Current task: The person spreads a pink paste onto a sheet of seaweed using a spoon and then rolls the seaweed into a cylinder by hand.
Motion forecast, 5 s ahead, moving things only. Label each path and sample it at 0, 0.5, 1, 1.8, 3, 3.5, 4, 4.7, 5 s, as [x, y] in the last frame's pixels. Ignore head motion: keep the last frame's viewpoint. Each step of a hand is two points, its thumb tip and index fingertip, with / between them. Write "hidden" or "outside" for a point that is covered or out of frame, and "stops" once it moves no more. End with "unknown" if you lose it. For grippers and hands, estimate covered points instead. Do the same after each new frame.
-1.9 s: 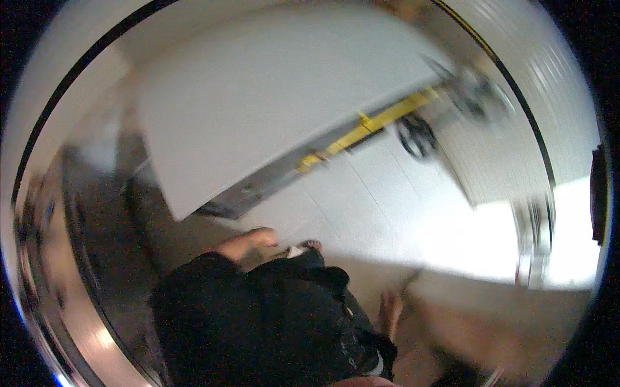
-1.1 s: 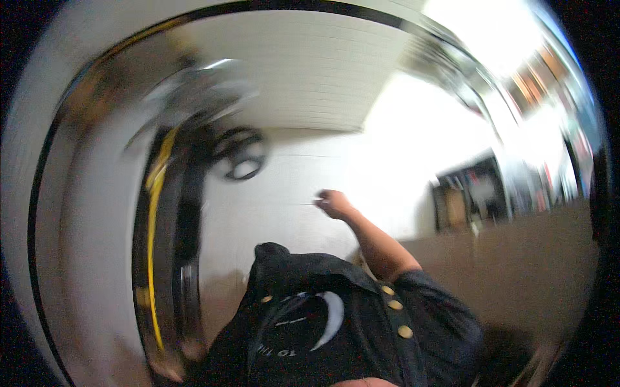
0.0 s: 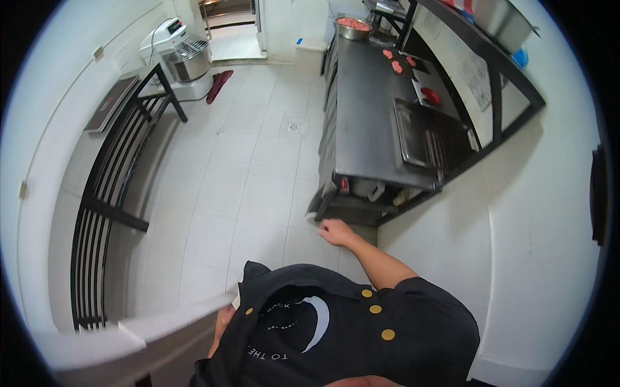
seaweed sheet with pink paste: [397, 68] [397, 68] [397, 68] [389, 74] [355, 103] [350, 103] stops
metal spoon: hidden [415, 104] [415, 104] [415, 104] [407, 107] [407, 107] [341, 87] [338, 87] [335, 87]
left hand: [242, 304]/[242, 306] [202, 168]/[198, 172] [252, 110]/[247, 115] [321, 62]/[321, 63] [337, 100]/[351, 100] [331, 97]/[347, 97] [330, 100]/[348, 102] unknown
right hand: [319, 234]/[325, 233] [308, 117]/[316, 111] [383, 87]/[396, 86] [369, 88]/[382, 93] [395, 114]/[402, 118] [401, 112]/[403, 116] [334, 101]/[340, 102] [331, 101]/[336, 102] [328, 102]/[335, 102]

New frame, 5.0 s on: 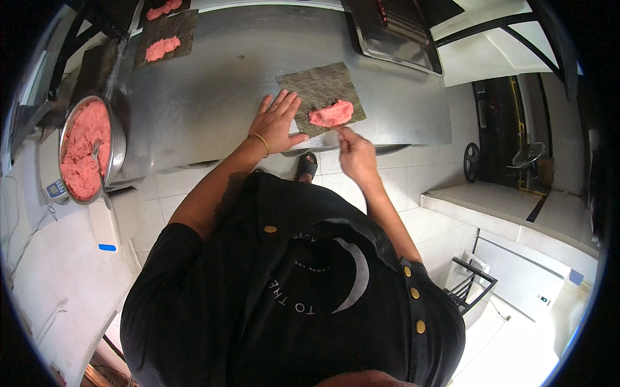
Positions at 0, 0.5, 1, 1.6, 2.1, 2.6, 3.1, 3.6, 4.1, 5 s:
metal spoon: [334, 127] [341, 129] [317, 131] [346, 118] [343, 108] [351, 108] [358, 113] [347, 106] [333, 111] [351, 112]
left hand: [304, 136]/[296, 98] [304, 137]/[296, 98] [302, 137]/[295, 98] [293, 139]/[290, 98] [273, 126]/[291, 85] [270, 126]/[289, 85] [269, 125]/[291, 84] [269, 125]/[289, 84] [269, 124]/[288, 83] [264, 100]/[274, 72]
right hand: [344, 139]/[340, 125] [346, 139]/[340, 129] [335, 142]/[328, 132] [362, 122]/[353, 116] [356, 103]/[346, 105] [362, 101]/[353, 104] [363, 104]/[355, 107] [359, 100]/[350, 102] [343, 103]/[336, 106] [359, 102]/[350, 105]

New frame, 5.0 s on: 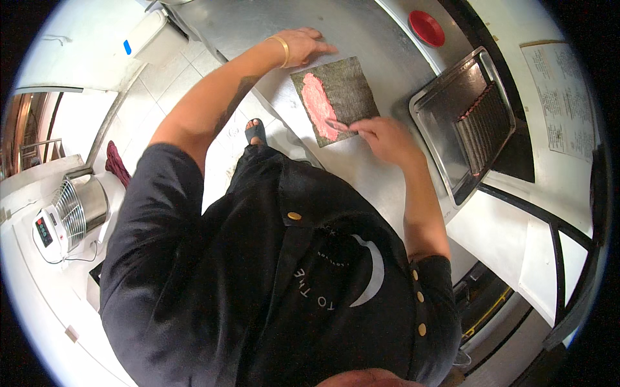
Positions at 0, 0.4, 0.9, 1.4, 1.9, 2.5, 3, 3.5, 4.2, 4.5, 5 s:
metal spoon: [344, 128] [344, 139] [354, 130] [328, 86] [326, 79] [335, 80] [324, 111] [308, 97] [325, 121] [323, 127] [299, 95]
left hand: [303, 59]/[332, 50] [254, 90]/[253, 84] [269, 111]/[272, 102] [292, 127]/[299, 114] [288, 109]/[292, 97] [297, 60]/[311, 56] [322, 77]/[335, 84] [326, 76]/[340, 84] stops
right hand: [361, 131]/[352, 127] [358, 137]/[351, 135] [368, 137]/[361, 130] [344, 93]/[337, 87] [342, 80]/[337, 76] [347, 94]/[344, 88] [315, 129]/[319, 124] [301, 122]/[307, 116] [304, 134]/[315, 127] [305, 131]/[318, 124] [288, 117]/[300, 106]

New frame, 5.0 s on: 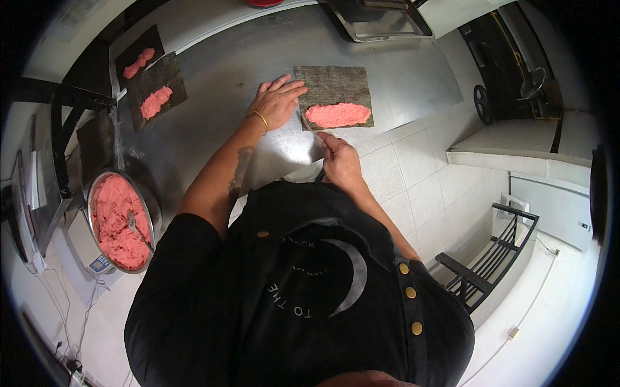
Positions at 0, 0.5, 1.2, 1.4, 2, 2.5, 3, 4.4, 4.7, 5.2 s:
metal spoon: [315, 131] [334, 123] [336, 130] [337, 127] [376, 124] [373, 123] [371, 131] [355, 117] [403, 109] [458, 146]
left hand: [293, 102]/[303, 89] [295, 103]/[303, 89] [309, 160]/[306, 128] [308, 163]/[304, 129] [308, 164]/[306, 129] [306, 163]/[306, 129] [308, 162]/[305, 128] [305, 157]/[294, 129] [280, 150]/[254, 142] [347, 203]/[334, 203]
right hand: [334, 147]/[326, 134] [346, 143]/[343, 132] [354, 144]/[345, 134] [358, 141]/[349, 130] [388, 150]/[384, 133] [380, 149]/[376, 129] [389, 151]/[380, 137] [373, 121]/[369, 119] [415, 118]/[406, 112] [462, 150]/[456, 145]

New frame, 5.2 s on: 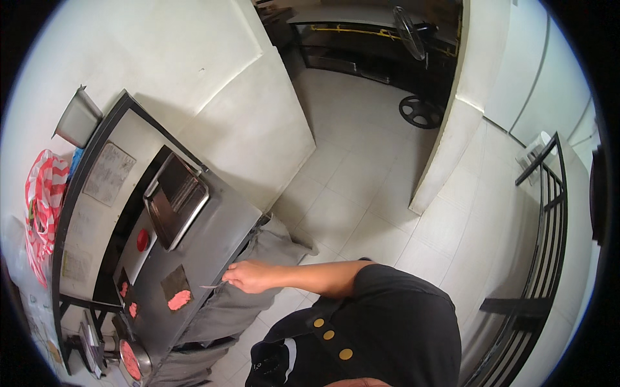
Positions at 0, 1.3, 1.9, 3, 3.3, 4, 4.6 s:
metal spoon: [214, 285] [200, 282] [187, 291] [182, 284] [185, 287] [182, 279] [189, 284]
left hand: [267, 342]/[264, 343] [289, 354]/[293, 359] [290, 346]/[297, 351] [173, 301]/[171, 294] [177, 298]/[181, 291] stops
right hand: [232, 282]/[228, 281] [207, 274]/[203, 276] [189, 276]/[190, 283] [182, 274]/[182, 278] [185, 277]/[184, 281] [180, 267]/[182, 272] [185, 272]/[186, 278]

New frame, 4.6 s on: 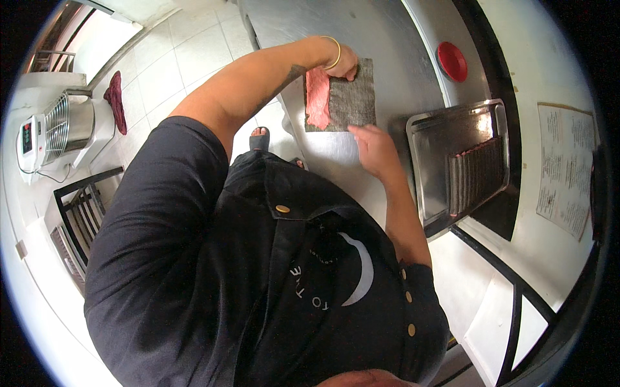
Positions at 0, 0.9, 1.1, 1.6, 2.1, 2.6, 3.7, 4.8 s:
metal spoon: [341, 125] [340, 111] [350, 126] [351, 130] [342, 127] [343, 122] [342, 141] [312, 133]
left hand: [334, 69]/[351, 78] [336, 71]/[351, 78] [334, 72]/[351, 80] [333, 73]/[350, 82] [331, 74]/[348, 80] [234, 90]/[235, 83] [275, 115]/[295, 91] [288, 102]/[310, 101]
right hand: [360, 134]/[352, 125] [360, 119]/[351, 112] [368, 137]/[361, 127] [368, 141]/[362, 132] [363, 137]/[356, 129] [358, 134]/[350, 127] [345, 165]/[347, 153] [301, 156]/[311, 143]

